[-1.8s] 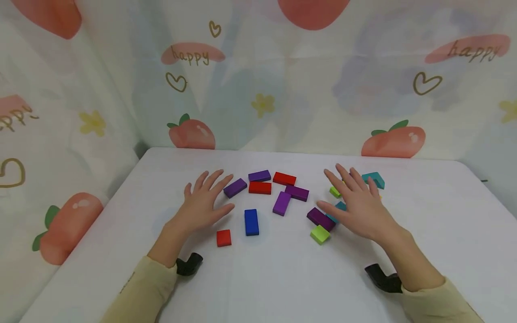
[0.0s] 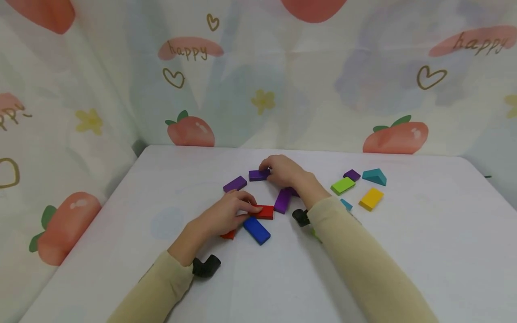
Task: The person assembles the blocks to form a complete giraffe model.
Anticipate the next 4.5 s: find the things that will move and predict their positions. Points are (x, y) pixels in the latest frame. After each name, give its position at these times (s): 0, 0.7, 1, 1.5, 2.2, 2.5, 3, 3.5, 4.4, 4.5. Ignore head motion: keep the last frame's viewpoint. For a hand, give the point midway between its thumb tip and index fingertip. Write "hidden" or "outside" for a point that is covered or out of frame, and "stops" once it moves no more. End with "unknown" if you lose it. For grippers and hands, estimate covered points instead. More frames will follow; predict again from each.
red rectangular block: (263, 213) (264, 224) (265, 226) stops
violet rectangular block: (259, 175) (258, 182) (260, 198) (264, 214) stops
bright purple rectangular block: (282, 201) (282, 201) (282, 201) (282, 201) (288, 205) (287, 204) (290, 213) (291, 225) stops
blue rectangular block: (257, 231) (261, 243) stops
left hand: (265, 214) (266, 227) stops
right hand: (274, 173) (272, 184) (276, 201) (281, 213) (298, 207) (299, 206) (302, 212) (303, 227) (299, 230) (301, 225)

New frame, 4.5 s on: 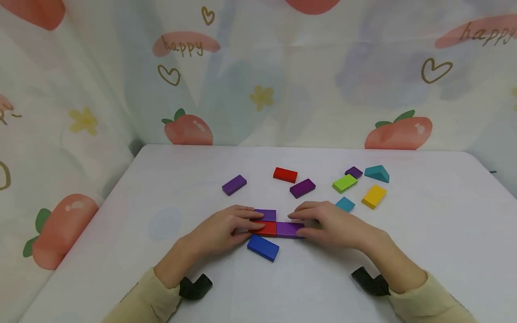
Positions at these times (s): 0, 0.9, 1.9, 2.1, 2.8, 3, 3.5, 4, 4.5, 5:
dark purple rectangular block: hidden (321, 218) (294, 214) (292, 215) (289, 216) stops
right hand: (302, 225) (327, 219) (310, 215) (310, 215) (307, 217) (303, 223) (302, 227) (290, 230) (307, 194) (308, 190)

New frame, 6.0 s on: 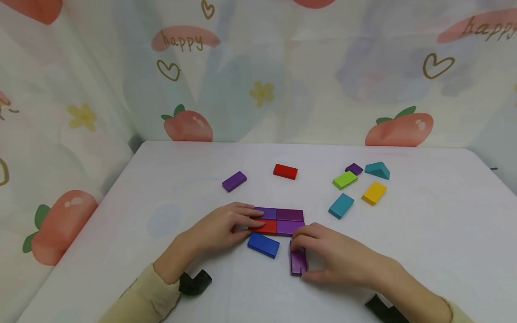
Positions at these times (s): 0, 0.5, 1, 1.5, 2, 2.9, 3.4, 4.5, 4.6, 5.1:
left hand: (267, 228) (266, 228) (266, 228) (266, 228) (266, 227) (267, 228) (267, 228) (267, 230) (269, 234) (273, 248)
right hand: (304, 264) (306, 260) (309, 250) (307, 236) stops

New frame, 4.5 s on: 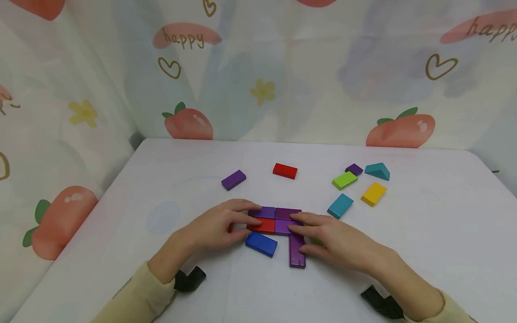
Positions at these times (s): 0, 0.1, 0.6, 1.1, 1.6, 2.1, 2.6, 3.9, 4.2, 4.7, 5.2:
blue rectangular block: (261, 244) (262, 244) (263, 245) (260, 250) (258, 251) (254, 249) (252, 248) stops
small red square block: hidden hidden (226, 224) (226, 224) (226, 224) (226, 224) (226, 224) (226, 224) (226, 225) (228, 230) (242, 255)
left hand: (266, 229) (267, 233) (272, 247) (266, 258) (267, 262) (265, 262) (263, 260) (245, 232) (233, 227) (235, 231) (251, 259)

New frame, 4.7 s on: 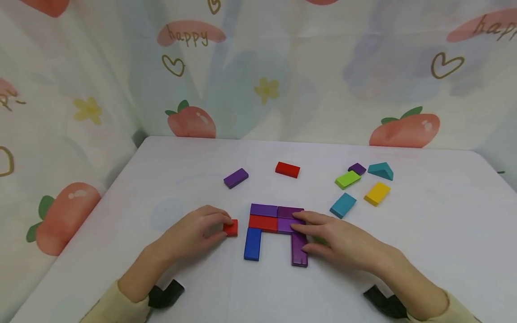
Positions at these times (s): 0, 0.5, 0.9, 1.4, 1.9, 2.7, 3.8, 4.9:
small red square block: (231, 228) (244, 253) (255, 275) (255, 275) (251, 271) stops
left hand: (238, 230) (253, 258) (266, 277) (264, 283) (259, 278) (262, 274) (272, 236) (271, 237)

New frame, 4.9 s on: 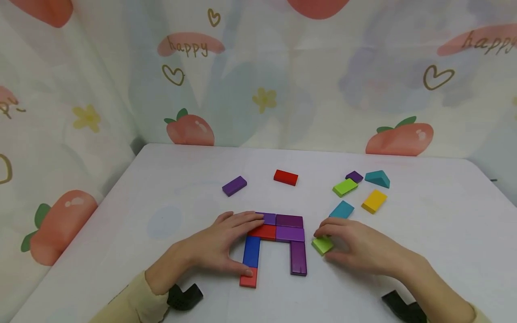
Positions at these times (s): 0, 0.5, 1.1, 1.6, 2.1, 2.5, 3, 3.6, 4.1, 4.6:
small lime green square block: (322, 245) (324, 247) (317, 243) (302, 276) (301, 295) (300, 292) (300, 285) stops
right hand: (328, 248) (330, 249) (328, 248) (311, 280) (307, 298) (308, 296) (307, 289) (306, 286) (307, 282) (312, 249)

